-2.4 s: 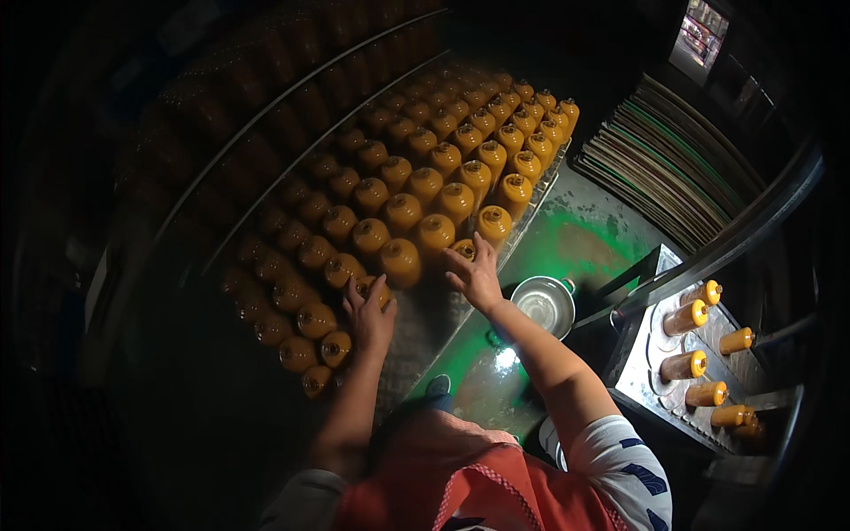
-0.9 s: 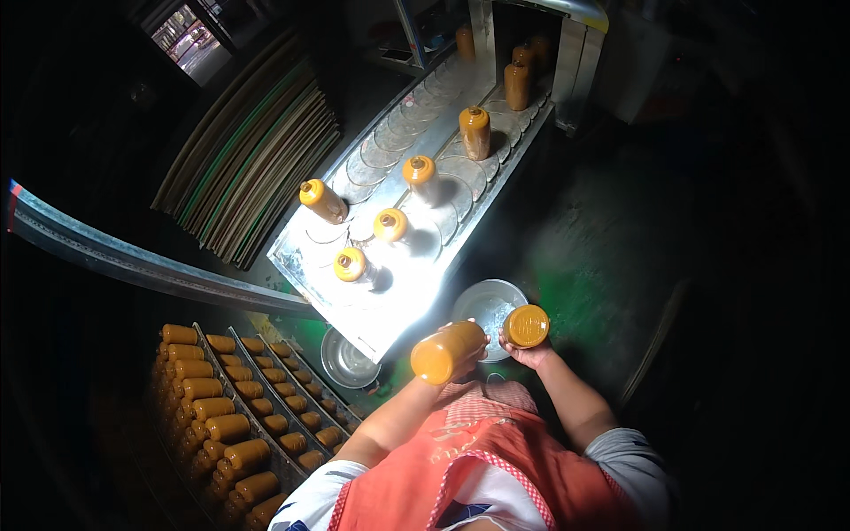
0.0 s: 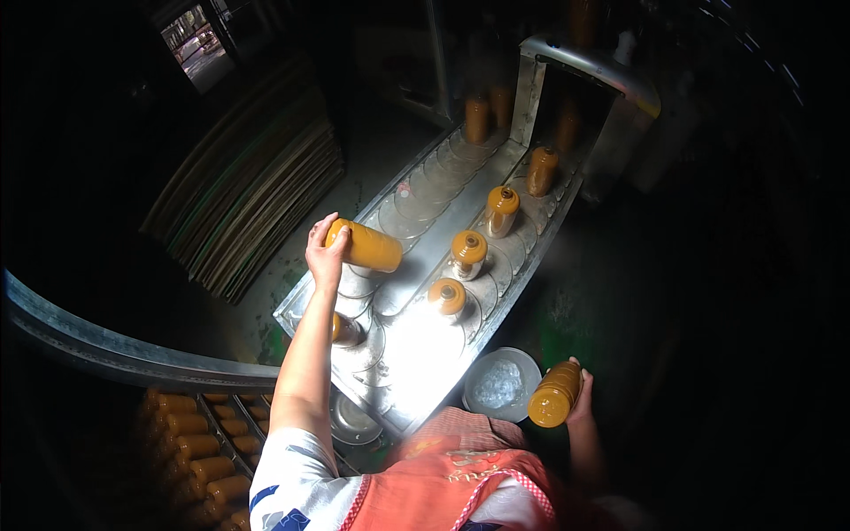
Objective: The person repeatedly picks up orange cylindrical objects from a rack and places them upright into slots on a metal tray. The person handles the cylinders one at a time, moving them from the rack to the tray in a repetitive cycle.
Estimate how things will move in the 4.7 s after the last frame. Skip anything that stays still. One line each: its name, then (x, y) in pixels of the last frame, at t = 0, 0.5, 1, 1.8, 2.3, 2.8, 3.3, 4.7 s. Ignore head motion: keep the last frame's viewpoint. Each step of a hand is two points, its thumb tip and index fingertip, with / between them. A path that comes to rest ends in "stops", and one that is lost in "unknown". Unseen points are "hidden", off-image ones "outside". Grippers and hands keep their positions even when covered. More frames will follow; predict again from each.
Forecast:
orange cylinder: (364, 246) (330, 255) (434, 311) stops
orange cylinder: (555, 393) (435, 310) (483, 295) (483, 295) (483, 295) (483, 295) (483, 295) hidden
orange cylinder: hidden hidden hidden outside outside outside (488, 430) (491, 353)
orange cylinder: hidden hidden hidden outside outside (474, 468) (563, 408) (525, 334)
left hand: (346, 232)/(340, 218) (336, 265)/(331, 247) (380, 482)/(378, 473) outside outside (399, 511)/(400, 489) (473, 395)/(495, 397) (424, 458)/(417, 450)
right hand: (584, 368)/(569, 358) (428, 330)/(421, 310) (429, 340)/(416, 327) outside outside (493, 415)/(481, 399) (557, 379)/(544, 379) (514, 345)/(505, 336)

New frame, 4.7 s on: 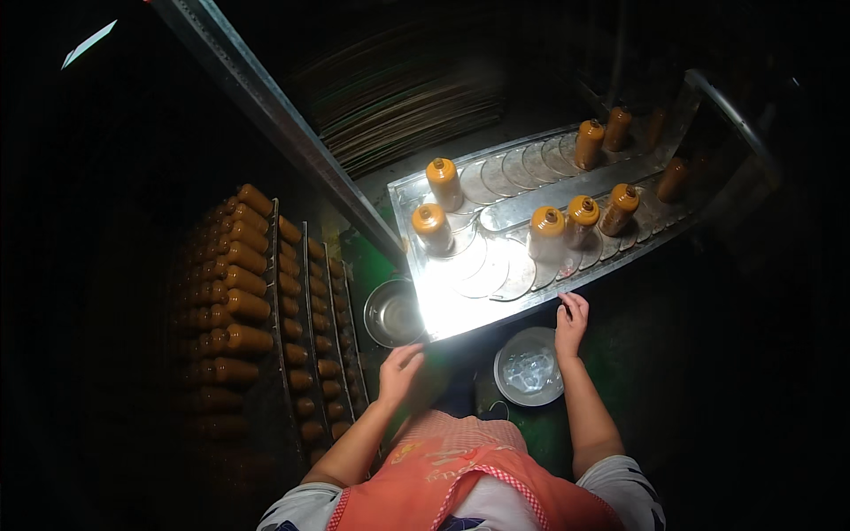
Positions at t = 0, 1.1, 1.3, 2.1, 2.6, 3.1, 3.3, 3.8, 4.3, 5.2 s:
orange cylinder: hidden (238, 462) (252, 457) (483, 372) (518, 323) (514, 229) (519, 217) (569, 258) stops
orange cylinder: hidden (210, 371) (221, 383) (556, 395) (576, 377) (589, 210) (566, 192) (614, 250) stops
orange cylinder: (255, 460) (255, 460) (255, 460) (255, 460) (255, 460) (255, 460) (255, 460) (255, 460) (255, 460) (274, 483)
orange cylinder: (251, 335) (251, 335) (251, 335) (251, 335) (251, 335) (251, 335) (251, 335) (251, 335) (251, 335) (268, 418)
left hand: (420, 357)/(419, 347) (273, 462)/(257, 455) (282, 462)/(267, 453) (483, 342)/(504, 353) (516, 332)/(527, 348) (492, 240)/(495, 225) (517, 254)/(524, 238) (419, 353)/(422, 348) (275, 456)/(265, 451) (272, 486)/(257, 480)
right hand: (557, 311)/(556, 297) (251, 375)/(235, 369) (273, 376)/(259, 363) (564, 367)/(552, 358) (581, 373)/(572, 358) (587, 246)/(595, 233) (541, 223)/(543, 207) (551, 330)/(550, 319) (407, 405)/(396, 396) (264, 428)/(246, 419)

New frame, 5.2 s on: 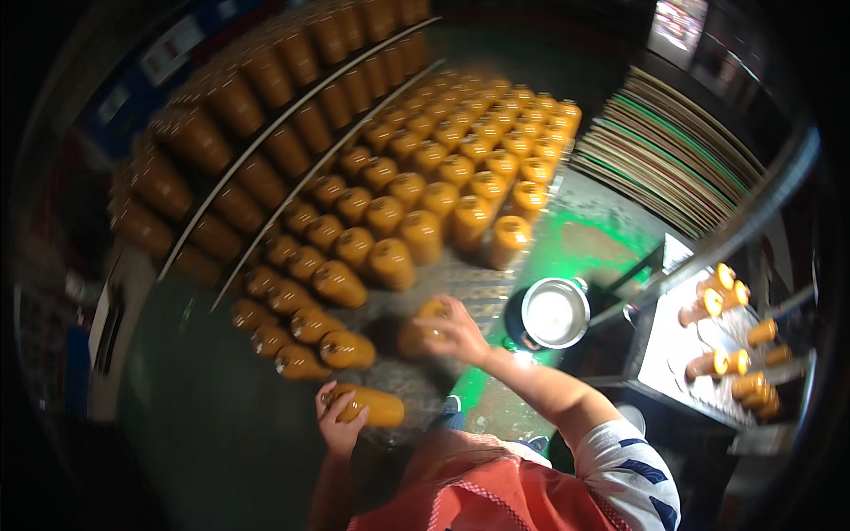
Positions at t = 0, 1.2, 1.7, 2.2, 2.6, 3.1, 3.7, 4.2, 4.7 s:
orange cylinder: (365, 405) (616, 394) (645, 380) (725, 288) (712, 265) (710, 293) stops
orange cylinder: (425, 328) (607, 458) (668, 430) (699, 371) (713, 359) (713, 359) (713, 359) hidden hidden
orange cylinder: (347, 350) (347, 350) (347, 350) (347, 350) (347, 350) (347, 350) (347, 350) (343, 350) (539, 363)
orange cylinder: (509, 240) (509, 240) (509, 240) (509, 240) (509, 240) (509, 240) (509, 240) (498, 238) (601, 358)
left hand: (365, 409)/(354, 394) (649, 399)/(649, 410) (683, 372)/(681, 388) (742, 280)/(745, 271) (722, 274)/(727, 266) (661, 355)/(657, 357) (384, 353)/(371, 336) (352, 354)/(342, 337) (490, 337)/(495, 317)
right hand: (431, 343)/(420, 320) (641, 452)/(639, 443) (707, 440)/(707, 432) (722, 354)/(731, 349) (720, 383)/(727, 377) (663, 404)/(666, 397) (571, 370)/(575, 352) (488, 249)/(486, 226) (623, 355)/(624, 339)

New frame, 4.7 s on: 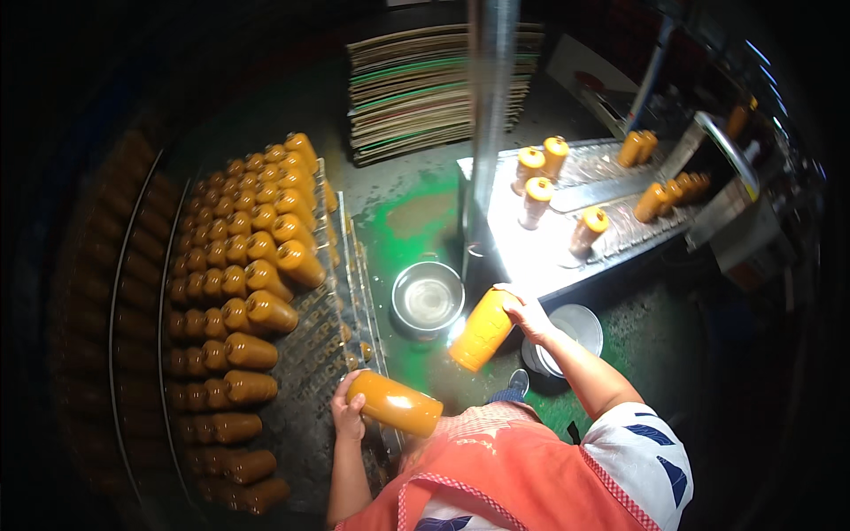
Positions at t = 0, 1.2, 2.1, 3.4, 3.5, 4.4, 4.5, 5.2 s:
orange cylinder: (396, 404) (576, 254) (527, 150) (575, 213) stops
orange cylinder: (483, 328) (667, 269) (658, 183) hidden hidden hidden hidden hidden
orange cylinder: hidden hidden hidden (277, 498) (273, 496) (550, 361) (564, 350) (622, 262)
orange cylinder: (271, 312) hidden hidden (246, 394) (243, 391) (593, 331) (599, 334) (643, 322)
left hand: (362, 397)/(360, 374) (594, 230)/(604, 242) (532, 158)/(529, 147) (285, 490)/(264, 490) (288, 492)/(267, 492) (502, 333)/(515, 330) (524, 322)/(539, 325) (589, 283)/(604, 299)
right hand: (503, 308)/(495, 292) (689, 276)/(684, 272) (674, 203)/(675, 197) (267, 407)/(245, 399) (267, 404)/(245, 398) (604, 321)/(591, 310) (606, 327)/(592, 316) (635, 332)/(627, 322)

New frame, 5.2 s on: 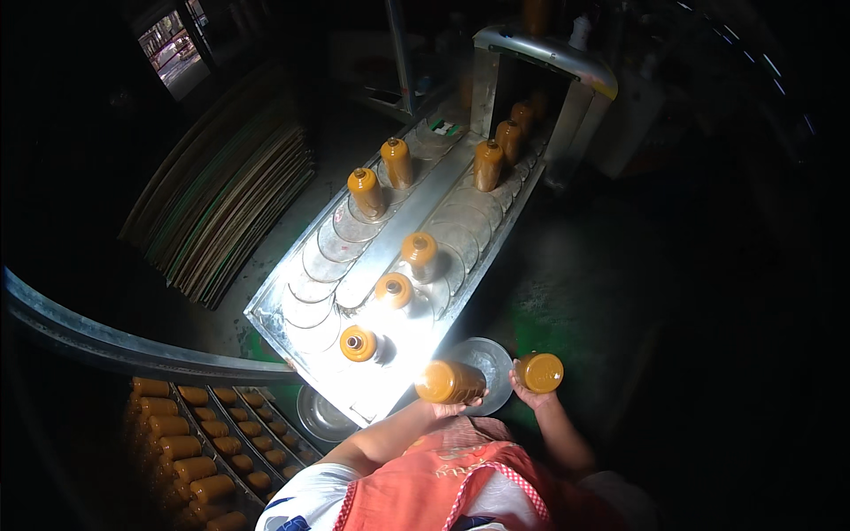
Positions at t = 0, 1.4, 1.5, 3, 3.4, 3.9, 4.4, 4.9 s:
orange cylinder: (450, 382) (426, 321) (426, 321) (426, 321) (426, 321) (426, 321) (426, 321) hidden
orange cylinder: (539, 372) (523, 170) (523, 170) hidden hidden hidden hidden hidden
orange cylinder: hidden hidden hidden (321, 527) (420, 473) (450, 401) (431, 372) (336, 333)
orange cylinder: hidden hidden hidden (359, 451) (491, 423) (511, 390) (527, 291) (442, 206)
left hand: (451, 365)/(477, 373) (414, 423)/(407, 412) (412, 434)/(405, 424) (315, 515)/(306, 501) (427, 445)/(433, 431) (448, 386)/(458, 384) (432, 356)/(452, 364) (361, 359)/(355, 340)
right hand: (545, 355)/(530, 352) (495, 404)/(489, 397) (493, 406)/(487, 400) (373, 429)/(369, 409) (498, 398)/(483, 391) (512, 372)/(494, 372) (563, 292)/(549, 284) (433, 210)/(432, 194)

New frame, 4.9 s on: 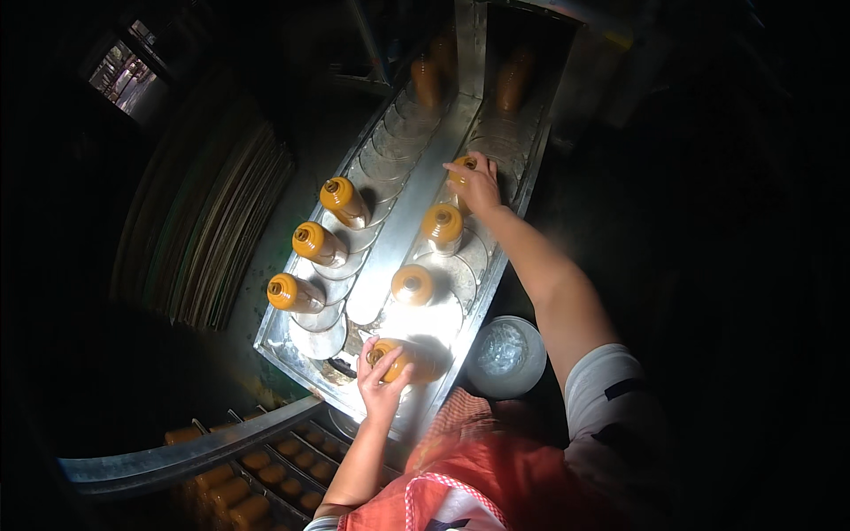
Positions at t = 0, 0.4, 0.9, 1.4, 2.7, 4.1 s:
orange cylinder: (393, 361) (474, 266) (519, 308) (519, 308) (519, 308) hidden
orange cylinder: (465, 178) (506, 132) (506, 132) hidden hidden hidden
orange cylinder: hidden hidden hidden outside outside (488, 383)
orange cylinder: hidden hidden hidden outside (448, 479) (578, 355)
left hand: (410, 365)/(400, 348) (445, 299)/(441, 281) (459, 458)/(460, 451) outside outside/(406, 523) (479, 353)/(499, 358)
right hand: (450, 183)/(446, 165) (582, 207)/(581, 195) (533, 406)/(525, 403) (429, 489)/(414, 488) (450, 457)/(438, 439) (578, 331)/(560, 328)

